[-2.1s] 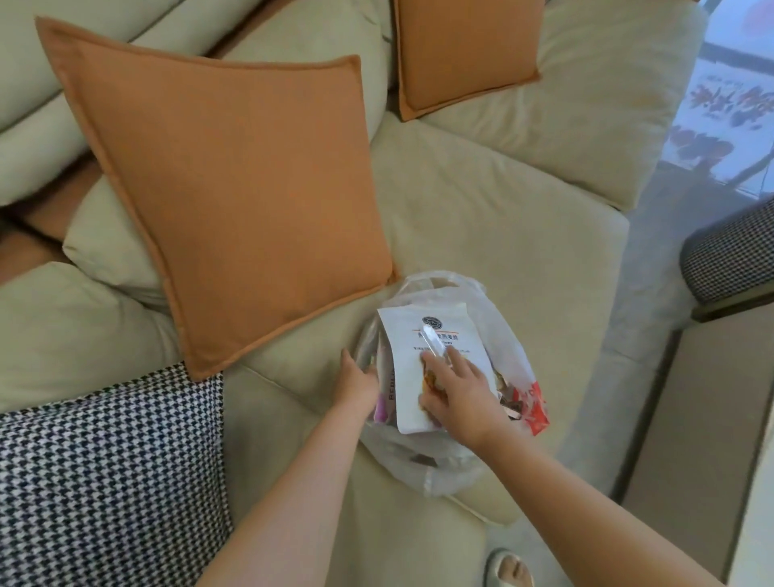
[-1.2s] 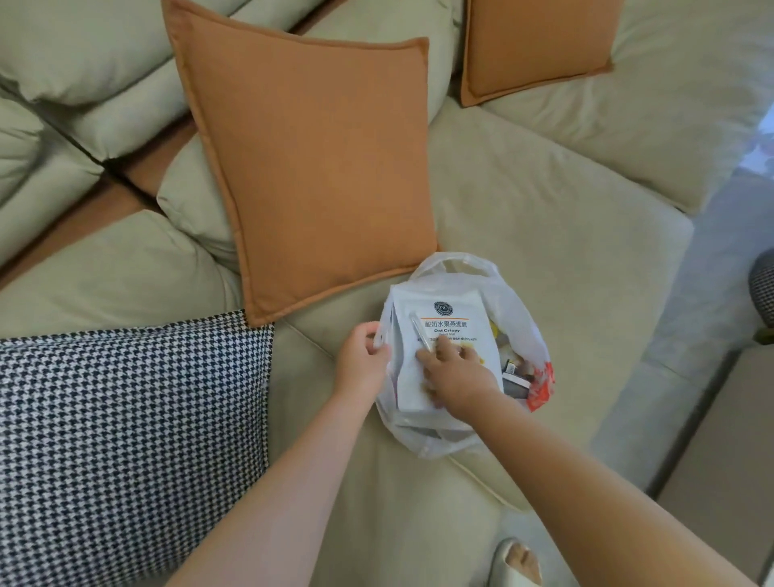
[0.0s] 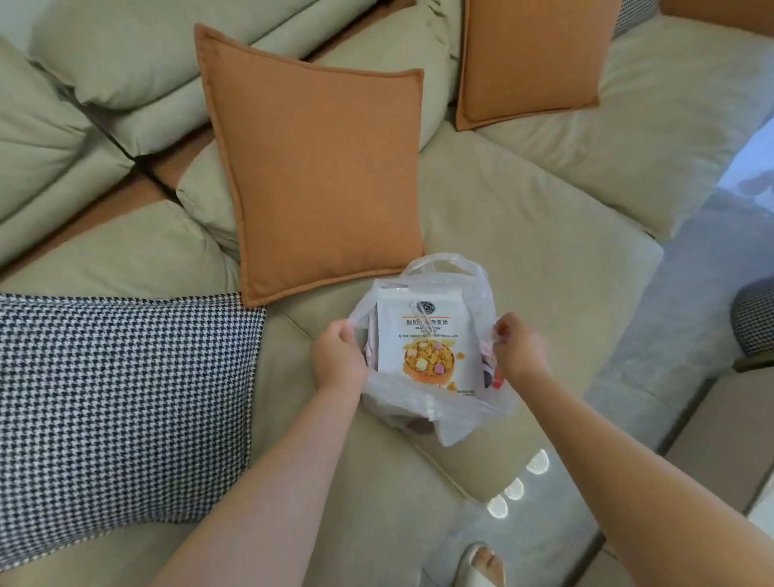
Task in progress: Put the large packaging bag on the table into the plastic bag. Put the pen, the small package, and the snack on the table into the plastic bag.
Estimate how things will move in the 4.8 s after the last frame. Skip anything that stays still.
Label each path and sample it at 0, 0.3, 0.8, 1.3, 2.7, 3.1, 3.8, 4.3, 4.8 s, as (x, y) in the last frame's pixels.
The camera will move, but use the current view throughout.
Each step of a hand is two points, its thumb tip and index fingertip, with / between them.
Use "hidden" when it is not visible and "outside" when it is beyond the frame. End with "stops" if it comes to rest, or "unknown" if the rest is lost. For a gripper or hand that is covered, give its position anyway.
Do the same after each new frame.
white plastic bag: (429, 351) (422, 344) (432, 370) (440, 333) (416, 325) stops
left hand: (341, 326)/(350, 324) (323, 329)/(340, 327) (356, 286)/(349, 303) (356, 243)/(364, 243) outside outside outside outside outside
right hand: (512, 342)/(496, 334) (494, 336)/(494, 323) (471, 296)/(482, 298) (513, 254)/(504, 251) outside outside outside outside outside

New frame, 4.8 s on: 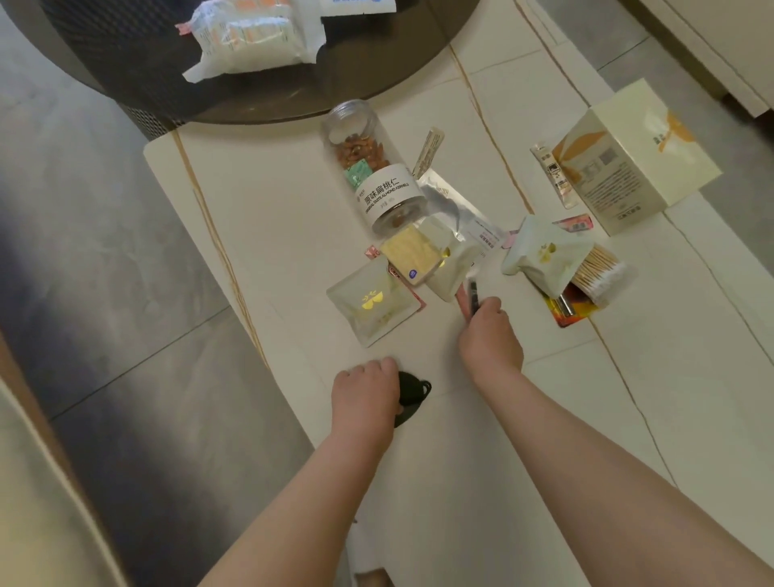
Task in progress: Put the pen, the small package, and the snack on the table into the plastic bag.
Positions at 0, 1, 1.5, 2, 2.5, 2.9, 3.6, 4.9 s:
green avocado-shaped pouch: (405, 393) outside outside outside outside stops
black pen: (474, 300) outside outside outside outside outside hidden hidden

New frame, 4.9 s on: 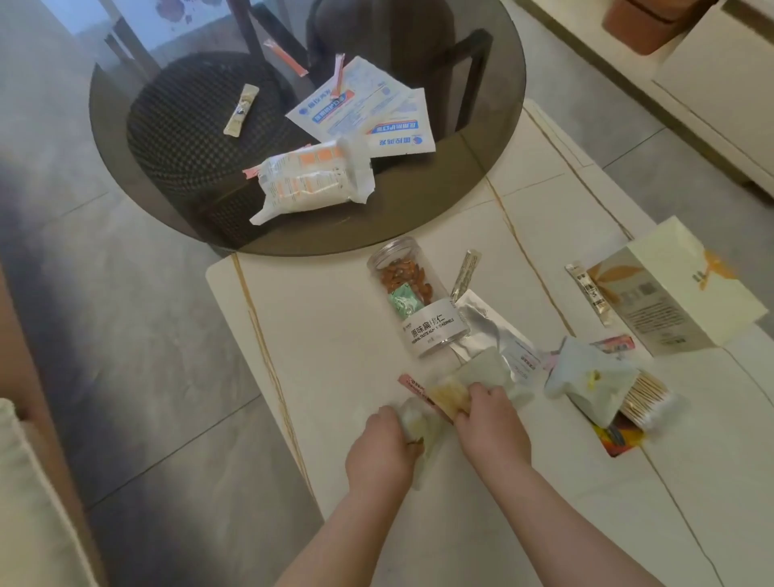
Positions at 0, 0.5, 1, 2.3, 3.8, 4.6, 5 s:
pale green packet: (418, 433) outside hidden hidden hidden hidden hidden
small yellow packet: (450, 396) outside hidden hidden hidden hidden hidden
pale green packet: (593, 380) (593, 380) (593, 380) (593, 380) (593, 380) (568, 372) (561, 388)
left hand: (417, 431)/(393, 423) outside unknown
right hand: (464, 405)/(467, 397) outside/(455, 585) unknown

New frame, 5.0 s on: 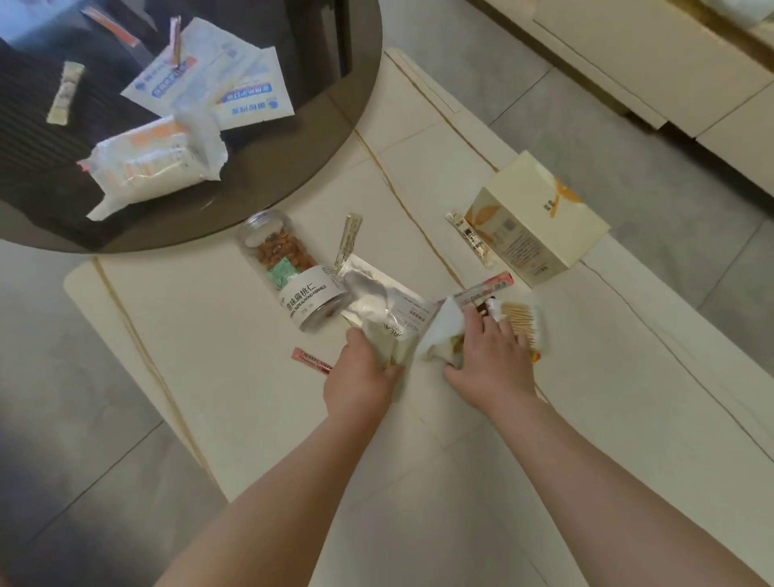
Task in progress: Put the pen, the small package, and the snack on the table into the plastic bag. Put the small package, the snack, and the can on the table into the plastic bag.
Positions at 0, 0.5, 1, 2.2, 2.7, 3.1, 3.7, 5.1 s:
pale green packet: (381, 341) (315, 463) outside hidden hidden hidden hidden hidden
pale green packet: (445, 333) (406, 482) outside hidden hidden hidden hidden hidden
silver foil pouch: (385, 299) (385, 299) (385, 299) (385, 299) (385, 299) (385, 299) (385, 299) (391, 316)
pack of cotton swabs: (520, 323) (520, 323) (520, 323) (520, 323) (520, 323) (520, 323) (520, 323) (496, 342)
left hand: (398, 357)/(365, 347) (307, 520)/(267, 500) unknown
right hand: (441, 356)/(466, 305) (425, 481)/(430, 445) unknown

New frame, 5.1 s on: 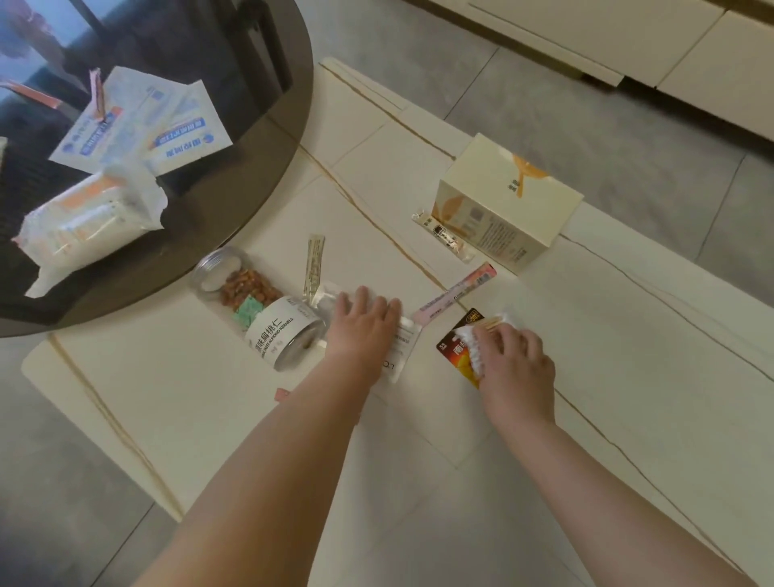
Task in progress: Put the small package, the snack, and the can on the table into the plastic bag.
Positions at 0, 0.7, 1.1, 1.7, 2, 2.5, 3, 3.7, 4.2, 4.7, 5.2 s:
silver foil pouch: (375, 333) (404, 430) outside hidden hidden hidden hidden hidden hidden hidden hidden
pack of cotton swabs: (490, 339) (483, 409) outside outside hidden outside stops
red and yellow battery pack: (463, 347) (463, 347) (463, 347) (463, 347) (463, 347) (463, 347) (463, 347) (463, 347) (463, 347) (475, 377) (468, 371)
pink stick sachet: (296, 399) (296, 399) (296, 399) (296, 399) (296, 399) (296, 399) (296, 399) (296, 399) (296, 399) (305, 405) (379, 343)
left hand: (369, 353)/(392, 294) (356, 458)/(377, 461) outside unknown
right hand: (483, 375)/(478, 325) (517, 439)/(518, 444) outside unknown

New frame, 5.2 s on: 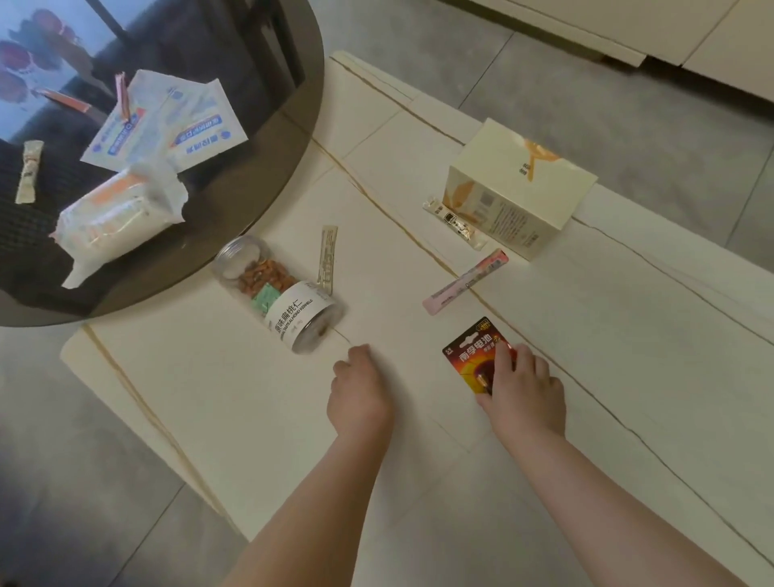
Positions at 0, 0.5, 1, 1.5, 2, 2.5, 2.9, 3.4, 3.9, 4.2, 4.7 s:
red and yellow battery pack: (481, 359) (480, 362) (482, 376) (453, 504) outside hidden hidden outside outside outside hidden
pink stick sachet: (391, 332) (455, 279) (423, 320) (314, 494) hidden hidden hidden hidden hidden hidden hidden
pink and white stick sachet: (466, 282) (478, 275) (440, 319) (324, 500) hidden hidden hidden hidden hidden hidden hidden
left hand: (367, 372)/(361, 350) (453, 294)/(447, 279) (436, 344)/(423, 342) (334, 529)/(326, 544) unknown
right hand: (473, 385)/(504, 330) (476, 380)/(516, 332) (468, 402)/(511, 351) (467, 556)/(469, 511) unknown

